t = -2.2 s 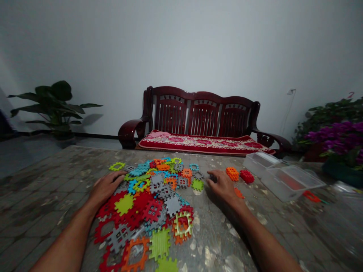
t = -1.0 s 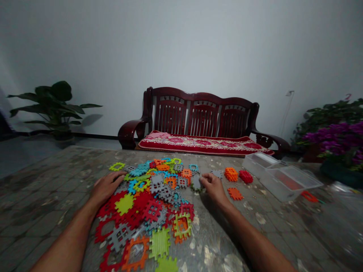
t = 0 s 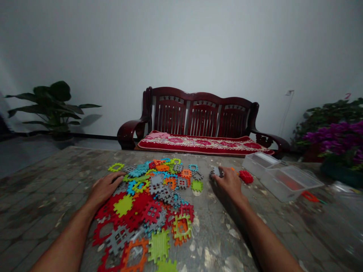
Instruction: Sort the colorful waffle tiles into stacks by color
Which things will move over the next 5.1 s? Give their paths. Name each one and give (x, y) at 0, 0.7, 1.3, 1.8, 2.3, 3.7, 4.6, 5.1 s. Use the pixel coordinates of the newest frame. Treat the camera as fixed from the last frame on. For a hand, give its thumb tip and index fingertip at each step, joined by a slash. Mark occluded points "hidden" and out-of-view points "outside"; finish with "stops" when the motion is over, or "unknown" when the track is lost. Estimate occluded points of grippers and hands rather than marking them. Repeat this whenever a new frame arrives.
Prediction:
left hand: (122, 176)/(126, 175) (122, 175)/(126, 175) (122, 176)/(126, 175) (122, 176)/(126, 175) (122, 176)/(126, 175) (114, 172)/(120, 174) (118, 179)/(122, 177) (118, 180)/(122, 179)
right hand: (215, 175)/(218, 169) (214, 175)/(217, 166) (190, 187)/(193, 176) (208, 179)/(208, 165) (213, 179)/(219, 165) (230, 191)/(228, 184) (189, 197)/(185, 189) (183, 196)/(176, 184)

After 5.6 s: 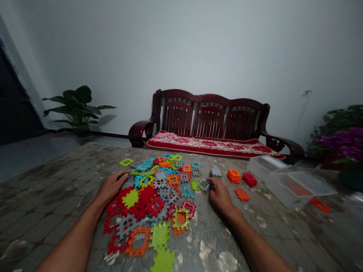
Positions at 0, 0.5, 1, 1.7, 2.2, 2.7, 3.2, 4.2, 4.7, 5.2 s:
gray open-frame waffle tile: (204, 185) (204, 184) (217, 170) (213, 173) (215, 172) (215, 172) (215, 172) hidden hidden hidden
gray window waffle tile: (172, 195) (172, 195) (172, 195) (172, 195) (173, 195) (181, 188) (197, 183) (218, 171) (215, 170) (215, 170)
right hand: (213, 191)/(205, 181) (204, 191)/(204, 178) (215, 172)/(219, 166) (208, 175)/(208, 171) (173, 201)/(175, 191) (188, 186)/(184, 185) (205, 193)/(198, 178) (216, 172)/(221, 167) (203, 178)/(201, 176) (171, 202)/(168, 189)

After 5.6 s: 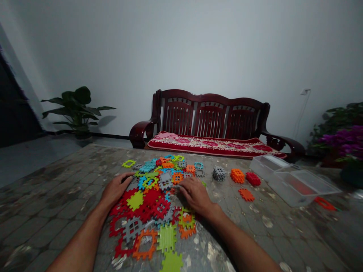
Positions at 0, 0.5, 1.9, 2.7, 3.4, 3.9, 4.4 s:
gray window waffle tile: (175, 190) (206, 179) (203, 180) (205, 182) (207, 183) (209, 183) (211, 184)
right hand: (180, 188)/(176, 190) (211, 174)/(207, 172) (212, 184)/(208, 181) (217, 184)/(213, 180) (213, 188)/(209, 184) (212, 186)/(210, 182) (215, 190)/(210, 181)

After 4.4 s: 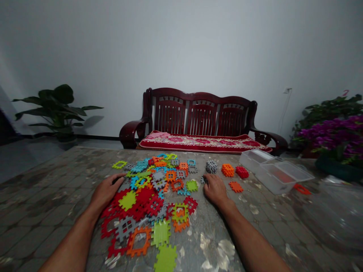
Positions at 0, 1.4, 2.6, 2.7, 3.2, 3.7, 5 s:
gray window waffle tile: (203, 180) (208, 178) (211, 163) stops
light gray waffle tile: (158, 175) (158, 175) (158, 175) (158, 175) (158, 175) (158, 175) (185, 171)
right hand: (208, 185)/(203, 177) (210, 182)/(211, 176) (208, 165)/(217, 156) (209, 165)/(218, 157) (209, 170)/(217, 158) (210, 172)/(219, 160) (188, 172)/(182, 163)

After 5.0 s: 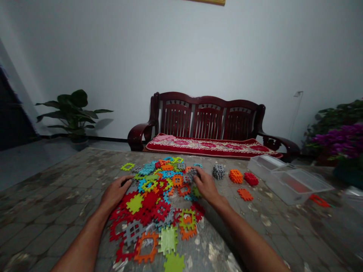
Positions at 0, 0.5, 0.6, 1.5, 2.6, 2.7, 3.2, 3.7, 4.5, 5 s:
light gray waffle tile: (192, 175) (210, 188) (210, 188) (214, 185) (212, 186) (212, 186) (212, 185) (215, 179) (219, 164) (219, 165)
right hand: (195, 177)/(189, 168) (218, 187)/(216, 179) (214, 190)/(216, 178) (217, 187)/(217, 180) (217, 187)/(217, 182) (215, 189)/(217, 179) (211, 190)/(216, 178) (215, 183)/(217, 173) (217, 167)/(224, 164) (217, 171)/(224, 162)

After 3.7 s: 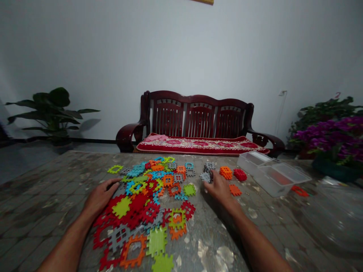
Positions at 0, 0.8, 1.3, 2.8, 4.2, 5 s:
light gray waffle tile: (205, 177) (210, 162) (209, 163) (210, 164) (210, 164) hidden
gray lattice waffle tile: (191, 173) (191, 173) (191, 173) (192, 174) (194, 186) (211, 163)
right hand: (206, 181)/(208, 171) (208, 165)/(214, 162) (208, 169)/(214, 160) (193, 177)/(188, 172) (197, 194)/(193, 182) (209, 165)/(213, 155)

